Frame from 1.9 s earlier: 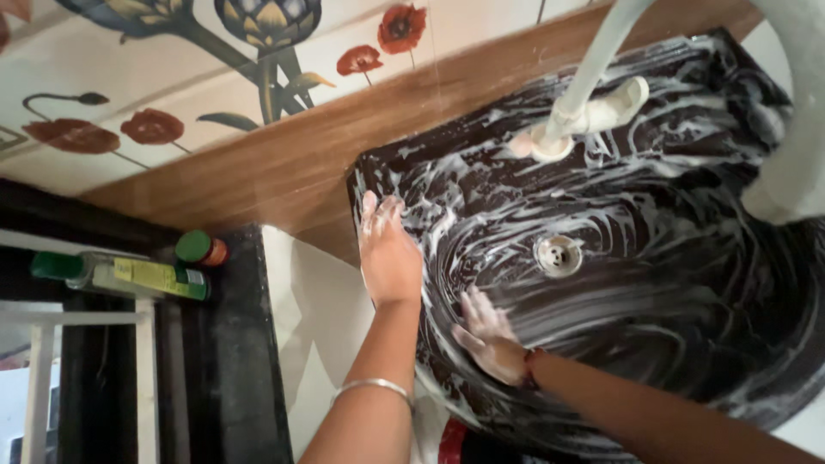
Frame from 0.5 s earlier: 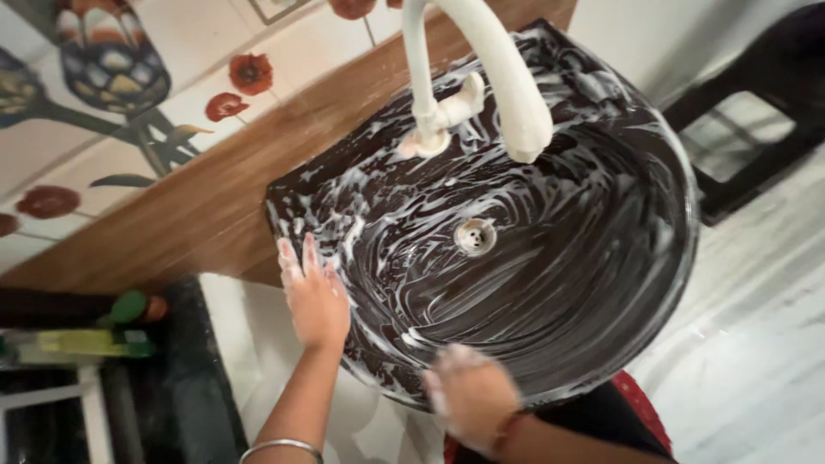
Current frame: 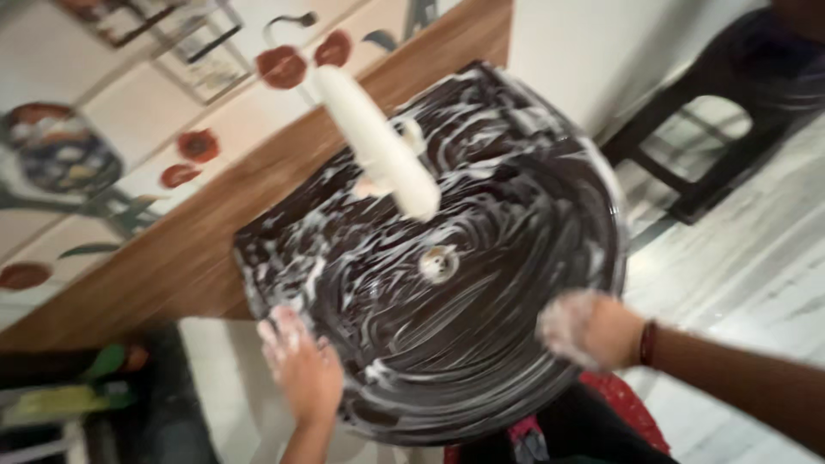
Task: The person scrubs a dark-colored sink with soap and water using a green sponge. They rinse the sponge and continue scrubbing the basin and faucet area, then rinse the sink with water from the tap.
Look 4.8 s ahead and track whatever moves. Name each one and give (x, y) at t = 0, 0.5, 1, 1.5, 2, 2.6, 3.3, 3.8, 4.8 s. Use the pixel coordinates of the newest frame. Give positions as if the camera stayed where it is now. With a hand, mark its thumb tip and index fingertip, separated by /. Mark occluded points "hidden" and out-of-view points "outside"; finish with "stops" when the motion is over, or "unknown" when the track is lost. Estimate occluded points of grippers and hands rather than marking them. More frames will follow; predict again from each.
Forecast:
left hand: (323, 345)/(282, 314) (363, 281)/(308, 239) (381, 245)/(313, 207) (380, 247)/(311, 207) (383, 246)/(313, 205) (385, 242)/(314, 203) (386, 244)/(315, 201) (385, 243)/(313, 200) (354, 374)/(339, 349)
right hand: (549, 350)/(546, 341) (495, 161)/(494, 123) (420, 160)/(432, 119) (423, 163)/(430, 127) (416, 157)/(435, 116) (422, 168)/(434, 129) (466, 151)/(453, 146) (504, 112)/(526, 81) (573, 136)/(564, 130)

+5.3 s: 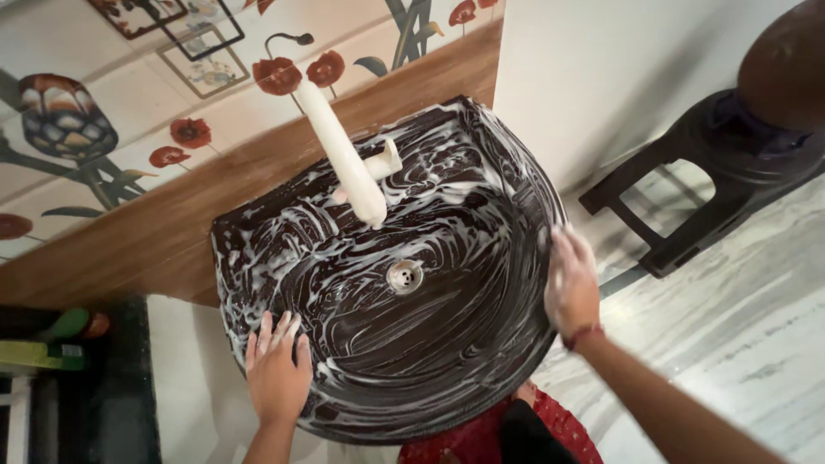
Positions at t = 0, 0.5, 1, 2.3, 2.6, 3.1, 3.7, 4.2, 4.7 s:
left hand: (303, 339)/(296, 319) (350, 368)/(346, 356) (365, 398)/(357, 430) (427, 402)/(422, 398) (268, 350)/(267, 341) (413, 404)/(416, 399) (498, 352)/(496, 335) (370, 372)/(351, 331) (341, 382)/(343, 357)
right hand: (557, 255)/(557, 232) (499, 367)/(484, 343) (399, 419)/(404, 409) (453, 340)/(457, 332) (458, 336)/(461, 325) (468, 322)/(470, 312) (477, 310)/(472, 297) (488, 298)/(483, 290) (488, 293)/(482, 284)

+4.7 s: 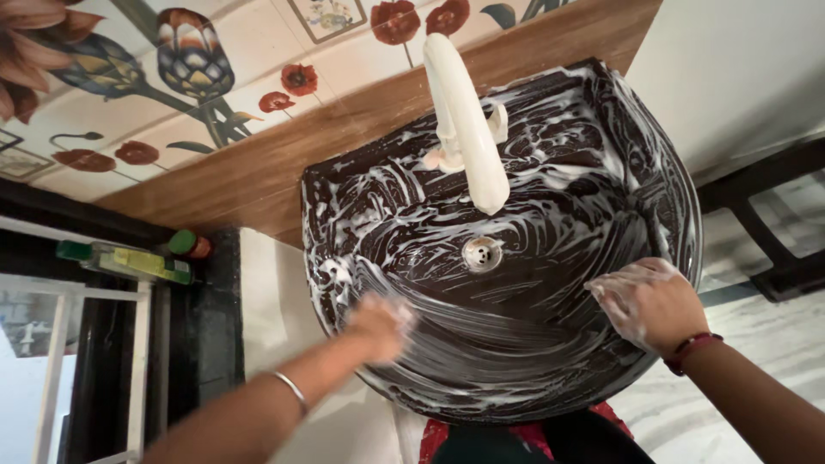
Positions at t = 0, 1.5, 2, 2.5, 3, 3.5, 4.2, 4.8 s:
small soapy green scrubbing sponge: hidden hidden hidden hidden hidden (459, 241) (330, 197) (340, 198)
left hand: (417, 343)/(420, 318) (488, 398)/(481, 391) (352, 298)/(365, 284) (383, 205)/(368, 176) (404, 193)/(375, 179) (359, 182)/(359, 163) (306, 202)/(303, 174) (297, 211)/(293, 191)
right hand: (599, 292)/(590, 279) (602, 291)/(597, 285) (598, 302)/(594, 292) (592, 287)/(594, 282) (607, 288)/(614, 286) (453, 246)/(447, 234) (335, 214)/(327, 189) (347, 208)/(335, 186)

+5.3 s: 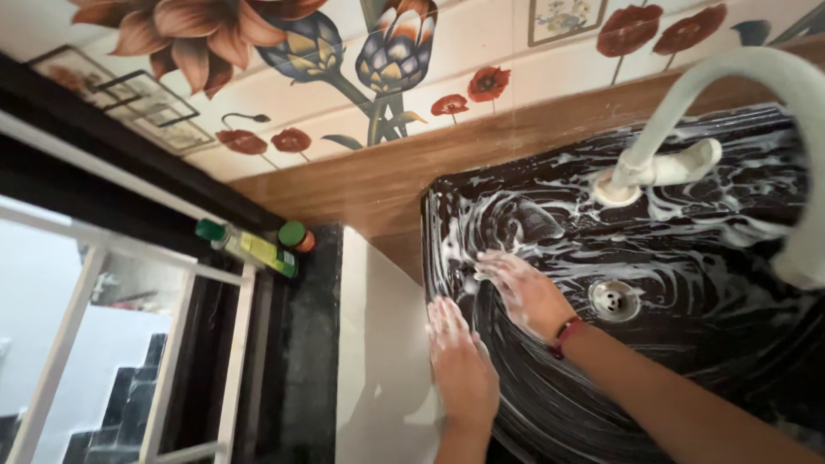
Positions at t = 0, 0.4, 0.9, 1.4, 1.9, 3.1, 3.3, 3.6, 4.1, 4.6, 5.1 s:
small soapy green scrubbing sponge: (486, 272) (558, 304) (680, 359) (816, 421) outside (775, 306) (780, 208) (678, 203) hidden hidden hidden
left hand: (475, 336)/(447, 299) (633, 450)/(616, 424) (526, 394)/(515, 370) (536, 365)/(535, 360) (537, 355)/(534, 352) (506, 337)/(504, 293) (544, 267)/(500, 212) (576, 240)/(527, 184) (573, 247)/(515, 177) (578, 251)/(532, 203) (674, 122)/(675, 118)
right hand: (502, 285)/(482, 269) (654, 419)/(634, 409) outside/(605, 439) (823, 438)/(803, 409) outside (778, 305)/(750, 299) (784, 215)/(790, 184) (681, 203)/(706, 164) (678, 178)/(727, 140) (712, 194)/(710, 169) (817, 170)/(751, 182)

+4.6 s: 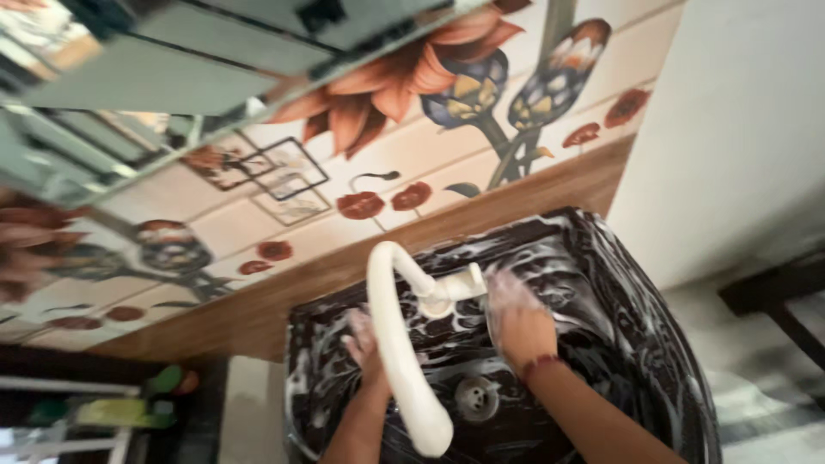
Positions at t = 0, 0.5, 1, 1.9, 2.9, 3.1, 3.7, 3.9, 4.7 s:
left hand: (422, 361)/(378, 319) (328, 325)/(361, 303) (304, 394)/(341, 373) (339, 352)/(355, 309) (421, 324)/(395, 319) (415, 321)/(392, 323) (412, 324)/(390, 332) stops
right hand: (496, 309)/(494, 285) (424, 357)/(402, 360) (360, 233)/(371, 248) (390, 387)/(411, 355) (406, 308)/(404, 272) (438, 318)/(439, 278) (429, 326)/(428, 290) (432, 339)/(426, 292) (433, 356)/(427, 309)

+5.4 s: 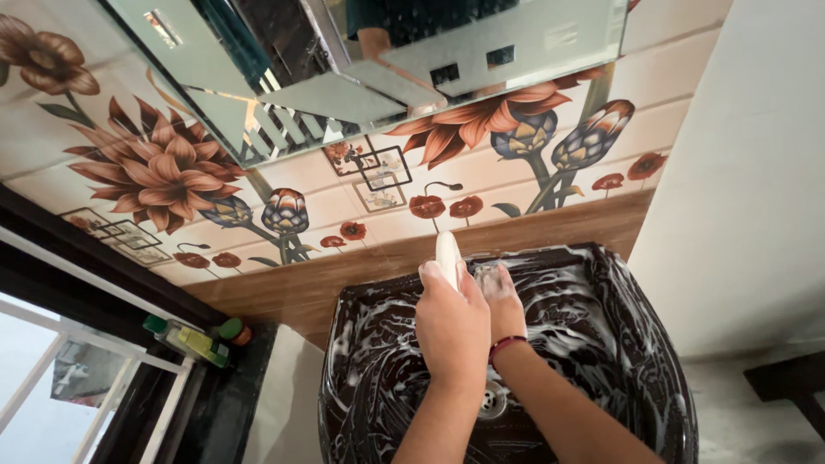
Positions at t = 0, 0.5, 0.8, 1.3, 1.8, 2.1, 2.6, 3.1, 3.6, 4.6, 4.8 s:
small soapy green scrubbing sponge: (489, 275) (488, 279) (488, 279) (487, 280) (492, 292) (486, 319) (457, 333) (444, 289) (422, 297) (450, 305) (450, 304)
left hand: (463, 268)/(446, 279) (462, 265)/(445, 278) (463, 267)/(447, 277) (464, 270)/(447, 280) (467, 270)/(450, 282) (454, 265)/(452, 272) (455, 328)/(449, 321) (438, 290)/(440, 273) (421, 304)/(422, 291) (404, 322)/(410, 303) (402, 327)/(411, 303)
right hand: (469, 303)/(473, 275) (466, 305)/(471, 276) (465, 308)/(469, 278) (472, 305)/(474, 276) (485, 335)/(473, 299) (491, 356)/(478, 326) (480, 339)/(471, 328) (509, 367)/(511, 354) (493, 363)/(509, 356) (450, 316)/(454, 306) (452, 314)/(458, 303)

